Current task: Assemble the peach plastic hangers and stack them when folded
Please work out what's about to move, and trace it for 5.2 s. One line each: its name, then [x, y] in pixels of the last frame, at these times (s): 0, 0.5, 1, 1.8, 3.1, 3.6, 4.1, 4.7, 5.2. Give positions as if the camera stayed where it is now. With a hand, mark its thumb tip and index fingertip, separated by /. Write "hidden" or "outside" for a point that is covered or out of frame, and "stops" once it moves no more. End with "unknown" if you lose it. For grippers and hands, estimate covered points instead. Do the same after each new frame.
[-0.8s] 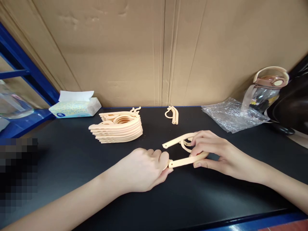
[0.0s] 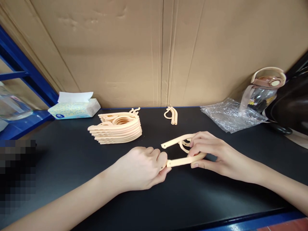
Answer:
peach folding hanger body with hook: [187, 149] [185, 152] [190, 157] [192, 151] [189, 154] [189, 154] [189, 149] [188, 155] [187, 164]
peach hanger arm extension piece: [164, 166] [165, 174] [131, 158] [171, 143] [182, 155] [183, 155] hidden hidden [160, 140]
left hand: [166, 164]/[156, 167] [167, 175]/[156, 175] [160, 186]/[160, 187] [161, 155]/[177, 147] [167, 172]/[185, 166] [174, 177]/[184, 168] [164, 164]/[182, 161] [154, 157]/[172, 160] [159, 154]/[169, 158]
right hand: [193, 166]/[193, 165] [192, 172]/[188, 164] [193, 177]/[190, 158] [197, 148]/[194, 150] [194, 173]/[190, 155] [192, 170]/[190, 156] [194, 155]/[188, 151] [191, 164]/[187, 155] [192, 176]/[189, 164]

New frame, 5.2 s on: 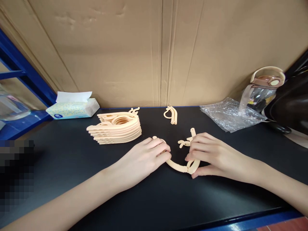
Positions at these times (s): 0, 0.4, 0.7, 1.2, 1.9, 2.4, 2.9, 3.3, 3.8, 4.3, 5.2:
peach folding hanger body with hook: [187, 164] [186, 165] [183, 167] [181, 168] [179, 174] [174, 176] [174, 173] [174, 174] [174, 170] [174, 170] [168, 160]
peach hanger arm extension piece: [159, 140] [158, 141] [164, 140] [167, 141] [171, 144] [173, 145] [174, 144] [174, 145] [174, 145] [173, 145] [166, 137]
left hand: [158, 154]/[169, 158] [156, 154]/[166, 160] [158, 155]/[168, 155] [162, 157]/[168, 157] [172, 173]/[169, 163] [175, 179]/[167, 166] [167, 168]/[170, 163] [167, 167]/[181, 158] [163, 165]/[179, 156] [170, 168]/[180, 158] [171, 172]/[170, 143]
right hand: [191, 176]/[188, 164] [192, 175]/[187, 165] [192, 163]/[186, 163] [192, 167]/[188, 163] [192, 177]/[187, 171] [193, 176]/[188, 178] [192, 173]/[189, 174] [192, 172]/[187, 174] [191, 156]/[185, 152] [192, 161]/[186, 158] [191, 164]/[187, 165]

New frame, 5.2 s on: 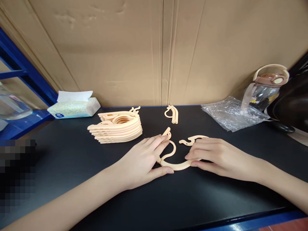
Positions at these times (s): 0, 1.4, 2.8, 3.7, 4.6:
peach folding hanger body with hook: [169, 159] [173, 161] [171, 164] [169, 155] [169, 149]
peach hanger arm extension piece: [192, 140] [188, 143] [191, 149] [192, 146] [194, 143]
left hand: [173, 171]/[171, 142] [175, 176]/[178, 165] [174, 177]/[173, 168] [163, 160]/[162, 164] [171, 160]/[166, 164]
right hand: [192, 164]/[188, 164] [193, 146]/[186, 145] [193, 150]/[195, 154] [198, 146]/[200, 151] [195, 148]/[193, 152]

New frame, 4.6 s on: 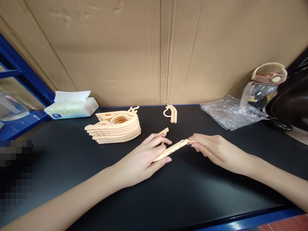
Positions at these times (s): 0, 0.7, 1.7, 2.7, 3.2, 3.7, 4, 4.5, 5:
peach folding hanger body with hook: [167, 149] [169, 151] [170, 152] [171, 155] [172, 156] [172, 158] stops
peach hanger arm extension piece: [193, 142] [194, 145] [196, 147] [196, 152] [196, 156] [197, 157] [197, 157] [197, 158] [196, 160]
left hand: [169, 160]/[164, 164] [170, 162]/[165, 168] [172, 164]/[173, 165] [171, 166]/[170, 167] [172, 169]/[168, 171] [172, 170]/[165, 174] [172, 170]/[165, 175] [172, 170]/[163, 175] [173, 171]/[166, 175]
right hand: [194, 147]/[192, 151] [189, 149]/[190, 156] [187, 151]/[198, 157] [189, 156]/[200, 160] [190, 157]/[198, 158] [190, 157]/[200, 159] [190, 158]/[201, 160] [190, 158]/[201, 161] [189, 161]/[199, 162]

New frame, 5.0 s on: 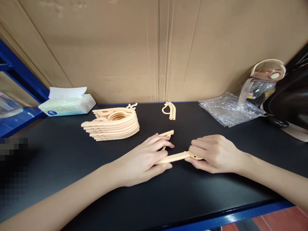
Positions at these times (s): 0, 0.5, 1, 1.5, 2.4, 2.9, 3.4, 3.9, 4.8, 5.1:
peach folding hanger body with hook: [170, 155] [165, 154] [164, 154] [163, 157] [164, 157] [164, 157] [166, 154] [168, 153] [175, 160] [182, 156]
peach hanger arm extension piece: [195, 156] [195, 149] [182, 142] [182, 146] [177, 157] [185, 162] [181, 151] [178, 148] [181, 144] [174, 141]
left hand: [171, 167]/[164, 171] [159, 153]/[168, 152] [166, 155]/[167, 143] [168, 158]/[163, 137] [170, 162]/[166, 135] [170, 164]/[166, 136] [171, 166]/[170, 135] [171, 164]/[176, 134] [159, 147]/[171, 135] [167, 157]/[172, 135]
right hand: [187, 157]/[198, 158] [194, 151]/[195, 155] [193, 153]/[188, 157] [191, 165]/[191, 161] [192, 170]/[190, 170] [193, 166]/[188, 173] [190, 159]/[185, 161] [188, 153]/[184, 156] [188, 147]/[183, 145] [188, 158]/[176, 136]

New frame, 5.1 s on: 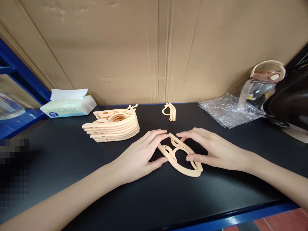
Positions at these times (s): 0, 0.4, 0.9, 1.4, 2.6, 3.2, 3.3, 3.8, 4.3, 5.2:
peach folding hanger body with hook: [182, 157] [178, 158] [175, 144] [174, 149] [111, 115] stops
peach hanger arm extension piece: [168, 151] [167, 159] [164, 150] [162, 154] hidden hidden hidden hidden hidden hidden
peach hanger arm extension piece: [174, 142] [167, 148] [164, 137] hidden hidden hidden hidden hidden hidden hidden
left hand: [167, 158]/[171, 137] [170, 172]/[174, 140] [167, 158]/[168, 130] [166, 163]/[173, 134] [113, 119]/[115, 97] [115, 120]/[117, 100] [115, 117]/[117, 98] [165, 158]/[175, 141] [163, 158]/[171, 144] [161, 160]/[168, 144]
right hand: [187, 160]/[176, 137] [189, 180]/[170, 144] [188, 140]/[188, 142] [186, 149]/[185, 148] [190, 142]/[186, 144] [190, 143]/[186, 146] [190, 143]/[186, 145] [191, 143]/[186, 145] [185, 142]/[180, 141] [136, 113]/[123, 115]

